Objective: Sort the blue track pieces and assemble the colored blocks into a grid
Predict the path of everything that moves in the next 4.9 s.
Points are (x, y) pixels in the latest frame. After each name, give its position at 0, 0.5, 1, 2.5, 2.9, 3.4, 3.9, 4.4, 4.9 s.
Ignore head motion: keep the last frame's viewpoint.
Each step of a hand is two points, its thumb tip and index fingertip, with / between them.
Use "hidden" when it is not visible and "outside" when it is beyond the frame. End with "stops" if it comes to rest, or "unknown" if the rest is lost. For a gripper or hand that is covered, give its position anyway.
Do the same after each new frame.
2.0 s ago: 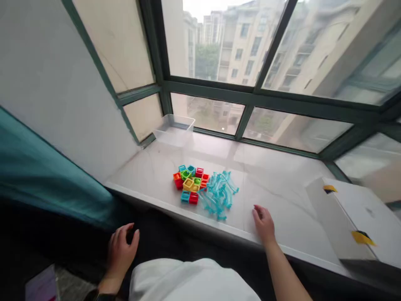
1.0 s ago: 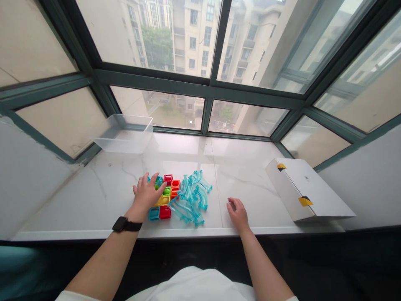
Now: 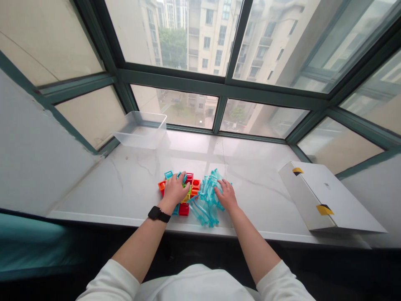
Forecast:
wavy translucent blue track piece: hidden hidden hidden (222, 183) (224, 179) (211, 183) (208, 190) (206, 203) (212, 197)
left hand: (188, 183)/(184, 172) (191, 184)/(188, 173) (191, 184)/(188, 174) (198, 207)/(204, 199) (201, 204)/(206, 198) (216, 200)/(213, 192) (212, 198)/(209, 203) (197, 183)/(202, 204) (208, 196)/(213, 200)
right hand: (215, 187)/(217, 181) (217, 191)/(217, 185) (221, 194)/(220, 187) (231, 192)/(230, 192) (235, 188)/(233, 189) (221, 201)/(221, 201) (214, 208)/(215, 216) (214, 214)/(213, 218) (221, 208)/(220, 215)

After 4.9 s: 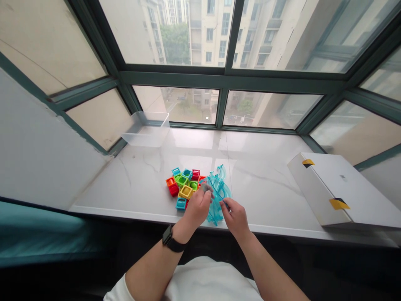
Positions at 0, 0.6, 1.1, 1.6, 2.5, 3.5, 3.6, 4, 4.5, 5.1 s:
wavy translucent blue track piece: (212, 191) (241, 178) (274, 179) stops
left hand: (208, 191)/(214, 194) (199, 205)/(202, 203) (193, 203)/(195, 202) (194, 203)/(196, 202) (196, 204)/(197, 202) (199, 204)/(200, 202) (200, 205)/(200, 203) (197, 209)/(199, 206) (196, 209)/(199, 207) (201, 209)/(203, 208)
right hand: (222, 202)/(221, 209) (240, 193)/(238, 193) (276, 194)/(273, 192) (272, 190)/(270, 194) (272, 190)/(276, 185) (258, 199)/(260, 193) (247, 200)/(246, 196) (216, 199)/(215, 194) (217, 194)/(213, 195) (216, 195)/(213, 196)

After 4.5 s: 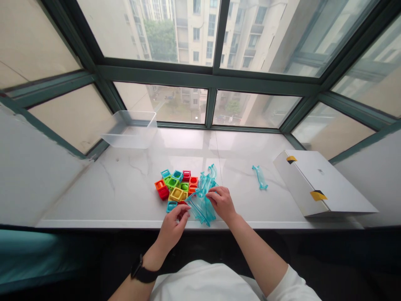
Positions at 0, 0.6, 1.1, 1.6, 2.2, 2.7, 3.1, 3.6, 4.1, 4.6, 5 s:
straight translucent blue track piece: (204, 186) (203, 185) (206, 184) (202, 184) (205, 187) (205, 195) (208, 194) (224, 184) (239, 182) (235, 175) (231, 175)
left hand: (188, 212)/(191, 209) (193, 212)/(196, 210) (199, 204)/(201, 201) (205, 196)/(204, 194) (209, 198)/(204, 206) (204, 186)/(203, 202) (208, 189)/(208, 194) (225, 202)/(223, 199) (226, 198)/(226, 193) (222, 199)/(224, 194) (222, 198)/(223, 194)
right hand: (209, 195)/(206, 196) (208, 196)/(205, 196) (217, 194)/(211, 194) (212, 205)/(211, 195) (211, 209)/(212, 211) (211, 213)/(212, 217) (215, 208)/(216, 213) (227, 203)/(229, 193) (239, 198)/(235, 196) (238, 185)/(235, 185) (236, 186)/(231, 182)

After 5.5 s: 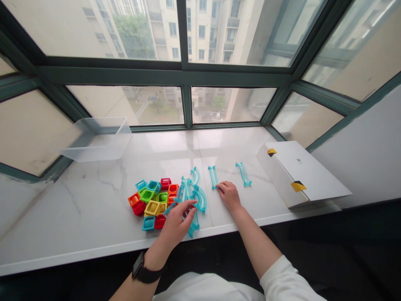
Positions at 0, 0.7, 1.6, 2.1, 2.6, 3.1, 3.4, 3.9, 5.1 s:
long wavy translucent blue track piece: hidden hidden (184, 220) (184, 220) (180, 220) (180, 219) (185, 217) (183, 214) (170, 207)
left hand: (195, 209)/(197, 203) (195, 210)/(197, 205) (184, 217)/(182, 229) (178, 220)/(180, 227) (170, 219)/(172, 211) (171, 218)/(171, 214) (173, 220)/(176, 217) (173, 223)/(179, 222) (177, 213)/(178, 223)
right hand: (219, 188)/(216, 187) (219, 188)/(215, 186) (205, 200)/(207, 199) (205, 194)/(205, 192) (188, 217)/(190, 219) (191, 214)/(192, 219) (191, 212)/(194, 217) (193, 212)/(197, 218) (187, 224)/(186, 227)

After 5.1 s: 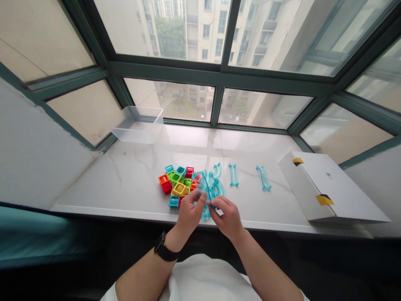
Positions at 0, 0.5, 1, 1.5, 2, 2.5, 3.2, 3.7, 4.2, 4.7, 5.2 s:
long wavy translucent blue track piece: (202, 186) (202, 191) (202, 191) (204, 188) (212, 180) (214, 177) (214, 176) (213, 179) (212, 177) (202, 185) (201, 187)
left hand: (206, 194)/(204, 203) (204, 181)/(204, 187) (200, 181)/(202, 186) (205, 189)/(207, 187) (213, 199)/(215, 193) (212, 199)/(214, 193) (211, 197)/(213, 193) (207, 198)/(211, 195) (207, 197)/(211, 195) (204, 185)/(205, 197) (199, 175)/(202, 188)
right hand: (211, 206)/(210, 208) (210, 207)/(209, 211) (208, 208)/(207, 211) (210, 207)/(211, 210) (214, 200)/(216, 205) (214, 197)/(214, 201) (214, 201)/(213, 199) (211, 202)/(214, 203) (211, 200)/(213, 203) (210, 207)/(208, 204) (211, 210)/(207, 205)

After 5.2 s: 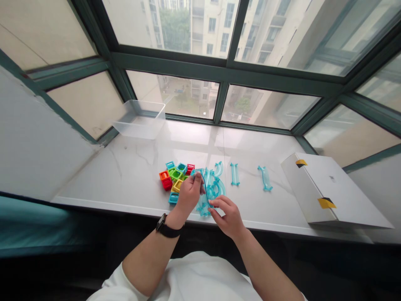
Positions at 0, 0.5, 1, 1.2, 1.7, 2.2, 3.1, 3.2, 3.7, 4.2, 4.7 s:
long wavy translucent blue track piece: (202, 186) (207, 183) (232, 176) (250, 179) (276, 178) (267, 175) (265, 176) (265, 176) (266, 176) (263, 182) (272, 201)
left hand: (200, 173)/(203, 187) (206, 180)/(207, 174) (237, 198)/(238, 195) (252, 200)/(251, 195) (259, 215)/(261, 202) (260, 216)/(262, 204) (261, 217)/(262, 204) (260, 217)/(262, 204) (260, 217)/(262, 204) (251, 183)/(247, 177) (260, 204)/(261, 203)
right hand: (211, 209)/(208, 204) (215, 204)/(211, 202) (237, 196)/(234, 191) (253, 198)/(251, 195) (282, 191)/(279, 190) (275, 184)/(271, 183) (272, 184)/(269, 184) (272, 184)/(269, 183) (274, 184)/(270, 184) (280, 189)/(275, 187) (288, 186)/(283, 185)

